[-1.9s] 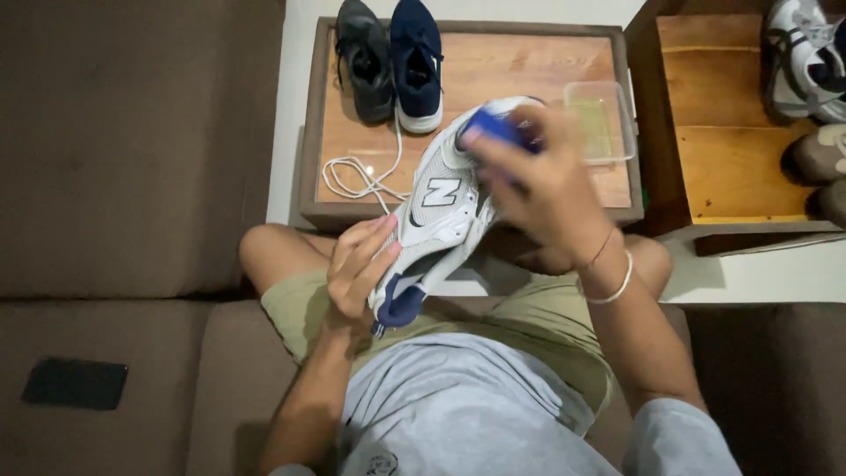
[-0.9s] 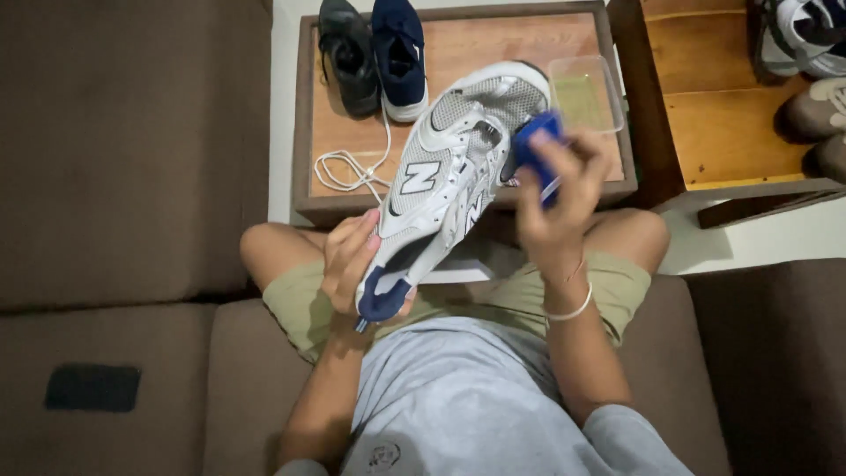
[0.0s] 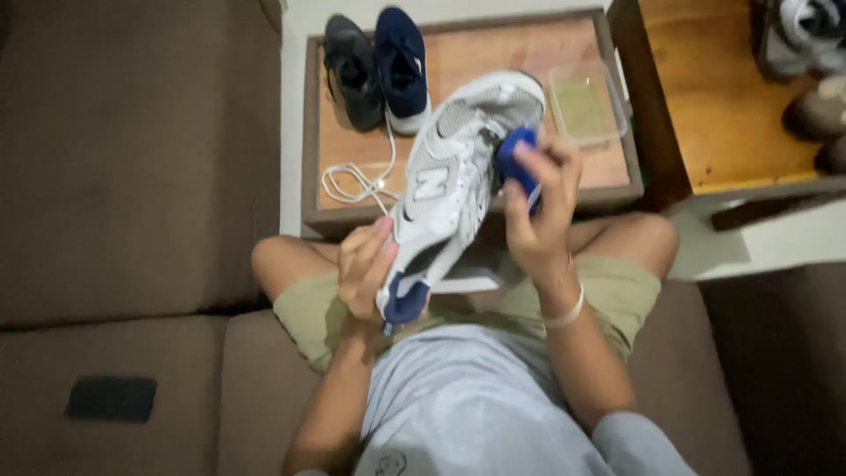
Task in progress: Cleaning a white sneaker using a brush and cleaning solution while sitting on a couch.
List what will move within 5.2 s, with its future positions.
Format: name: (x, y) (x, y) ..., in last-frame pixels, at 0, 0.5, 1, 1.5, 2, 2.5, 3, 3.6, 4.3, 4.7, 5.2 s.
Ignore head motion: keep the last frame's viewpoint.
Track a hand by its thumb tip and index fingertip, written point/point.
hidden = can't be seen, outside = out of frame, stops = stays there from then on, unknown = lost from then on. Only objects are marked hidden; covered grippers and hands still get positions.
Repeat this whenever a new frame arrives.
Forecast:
white New Balance sneaker: (453, 189) (458, 212) (470, 217) (463, 211) (468, 187) (472, 186) (473, 187) (445, 195) (454, 200) stops
blue shoe brush: (518, 167) (516, 131) (540, 115) (541, 179) (545, 164) (494, 218) (449, 236) (540, 150) (565, 148) (574, 156) (538, 168)
left hand: (424, 287)/(401, 249) (423, 283)/(432, 271) (430, 265)/(433, 266) (413, 296)/(430, 267) (439, 278)/(415, 242) (410, 263)/(387, 217) (416, 240)/(404, 226) (391, 246)/(372, 236) (420, 236)/(373, 214) (439, 251)/(377, 214) (441, 254)/(365, 209)
right hand: (510, 182)/(516, 147) (509, 154)/(488, 127) (534, 126)/(525, 97) (530, 191)/(543, 162) (534, 180)/(554, 145) (474, 241)/(482, 215) (438, 253)/(426, 241) (523, 158)/(529, 128) (560, 148)/(597, 120) (558, 166)/(593, 138) (513, 178)/(515, 158)

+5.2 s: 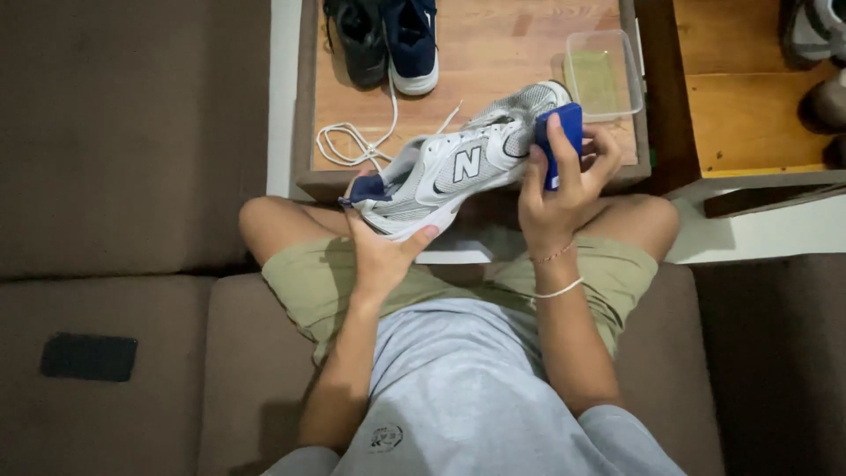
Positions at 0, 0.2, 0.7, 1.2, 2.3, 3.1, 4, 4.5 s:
white New Balance sneaker: (463, 165) (480, 159) (457, 160) (454, 160) (457, 109) (468, 133) (459, 129) (449, 130)
blue shoe brush: (558, 143) (454, 195) (501, 167) (542, 131) (603, 59) (550, 98) (521, 150) (502, 137)
left hand: (444, 228)/(365, 175) (462, 228)/(379, 174) (442, 232)/(364, 180) (436, 228)/(359, 174) (402, 186)/(369, 157) (409, 209)/(393, 188) (440, 209)/(354, 168) (445, 194)/(369, 167)
right hand: (529, 151)/(535, 130) (439, 216)/(427, 198) (488, 177)/(490, 152) (529, 139)/(538, 111) (595, 65)/(609, 47) (532, 108)/(536, 78) (500, 171)/(519, 143) (482, 148)/(497, 120)

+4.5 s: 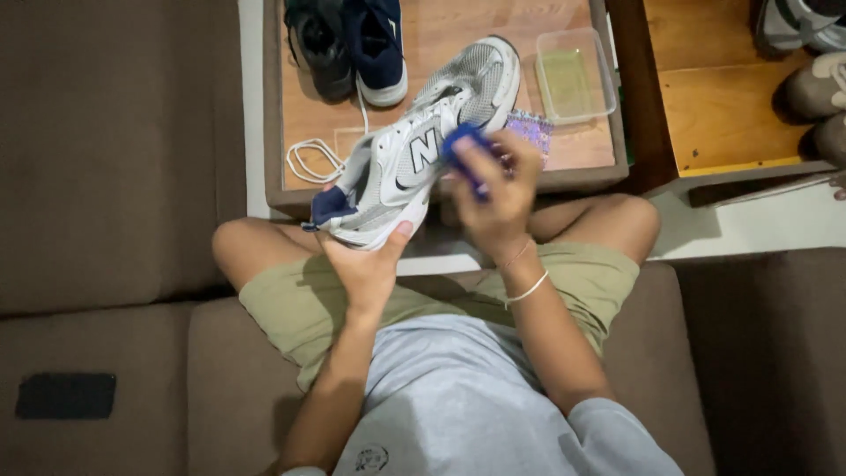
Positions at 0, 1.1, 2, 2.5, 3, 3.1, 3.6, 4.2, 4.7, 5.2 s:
white New Balance sneaker: (418, 148) (423, 161) (433, 162) (429, 177) (458, 164) (477, 152) (511, 141) (445, 91) (435, 104) (440, 154)
blue shoe brush: (468, 157) (431, 185) (440, 219) (458, 169) (513, 190) (531, 191) (564, 146) (474, 187) (500, 211) (578, 178)
left hand: (416, 214)/(338, 189) (415, 225)/(344, 182) (402, 203)/(396, 188) (403, 211)/(398, 198) (460, 171)/(446, 156) (479, 142)/(458, 124) (519, 112)/(487, 84) (432, 49)/(379, 47) (367, 71)/(326, 43) (359, 153)/(331, 117)
right hand: (449, 169)/(461, 141) (420, 192)/(424, 163) (429, 232)/(422, 204) (450, 172)/(450, 150) (511, 204)/(521, 175) (524, 198)/(539, 168) (540, 143)/(568, 116) (463, 193)/(474, 163) (554, 182)/(504, 164) (563, 177)/(597, 152)

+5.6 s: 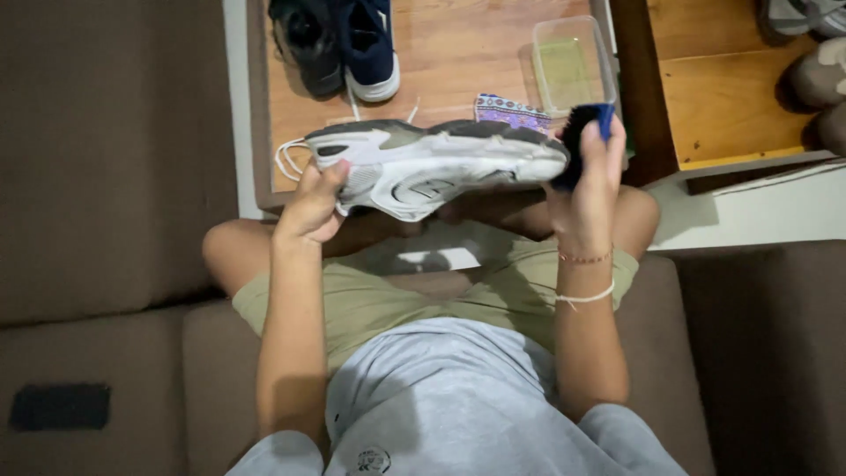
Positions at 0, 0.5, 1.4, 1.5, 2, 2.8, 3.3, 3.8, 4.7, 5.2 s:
white New Balance sneaker: (434, 167) (382, 169) (393, 131) (402, 134) (419, 150) (407, 158) (409, 174) (416, 177) (423, 164) (429, 153)
blue shoe brush: (584, 140) (600, 39) (590, 31) (588, 12) (436, 167) (381, 234) (458, 193) (445, 198) (457, 208) (485, 193)
left hand: (348, 159)/(343, 133) (308, 192)/(328, 171) (312, 192)/(336, 162) (322, 190)/(341, 163) (342, 210)/(361, 187) (355, 226)/(327, 203) (317, 233)/(341, 201) (323, 243)/(363, 205) (325, 227)/(381, 211) (342, 230)/(406, 226)
right hand: (600, 122)/(603, 110) (583, 42)/(617, 18) (594, 29)/outside (597, 23)/outside (410, 183)/(407, 167) (358, 255)/(353, 229) (430, 200)/(442, 177) (425, 192)/(417, 194) (436, 246)/(454, 197) (466, 227)/(491, 176)

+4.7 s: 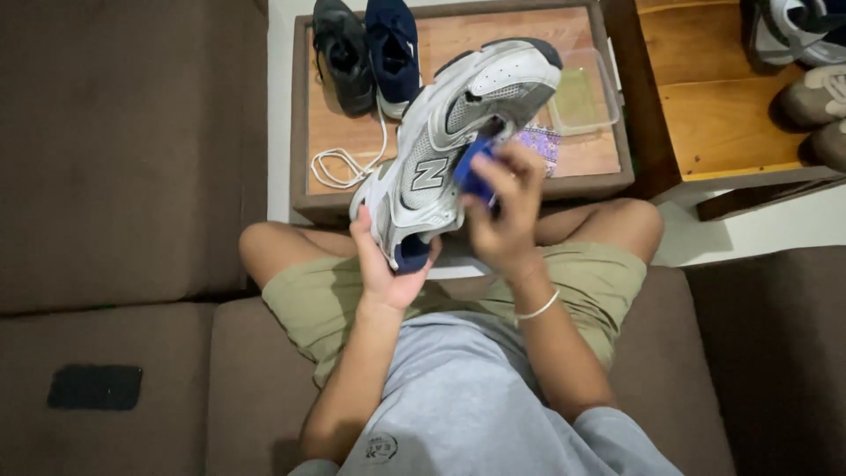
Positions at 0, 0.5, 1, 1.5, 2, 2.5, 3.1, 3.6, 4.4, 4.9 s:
white New Balance sneaker: (447, 152) (453, 141) (445, 152) (432, 156) (419, 168) (430, 175) (426, 156) (415, 158) (458, 106) (446, 122)
blue shoe brush: (480, 167) (504, 145) (426, 213) (439, 191) (469, 158) (550, 113) (462, 182) (443, 198) (591, 76) (581, 73)
left hand: (360, 203)/(408, 197) (374, 206)/(430, 208) (367, 203)/(390, 199) (406, 213)/(357, 192) (387, 225)/(341, 200) (381, 231)/(337, 200) (424, 241)/(359, 199) (417, 217)/(358, 189) (437, 145)/(457, 148) (406, 181)/(442, 170)
right hand: (461, 201)/(477, 158) (488, 175)/(509, 131) (410, 236)/(403, 224) (421, 211)/(420, 189) (449, 170)/(458, 143) (530, 127)/(559, 93) (444, 209)/(460, 177) (426, 215)/(440, 185) (586, 81)/(598, 61) (573, 83)/(582, 61)

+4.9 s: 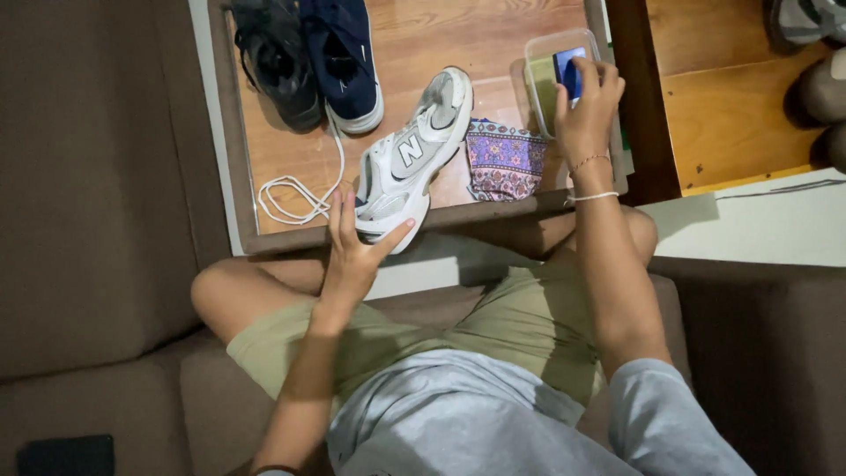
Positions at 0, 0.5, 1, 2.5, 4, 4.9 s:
white New Balance sneaker: (411, 159) (407, 153) (438, 169) (405, 250) (425, 244) (421, 248)
blue shoe brush: (571, 74) (579, 87) (441, 210) (537, 240) (418, 321) (471, 286)
left hand: (370, 229)/(411, 221) (405, 226)/(349, 199) (411, 210)/(383, 189) (356, 299)/(323, 272) (356, 291)/(348, 271) (343, 295)/(338, 276)
right hand: (562, 86)/(573, 61) (568, 97)/(586, 69) (432, 232)/(420, 203) (519, 246)/(535, 222) (412, 325)/(396, 320) (458, 289)/(455, 278)

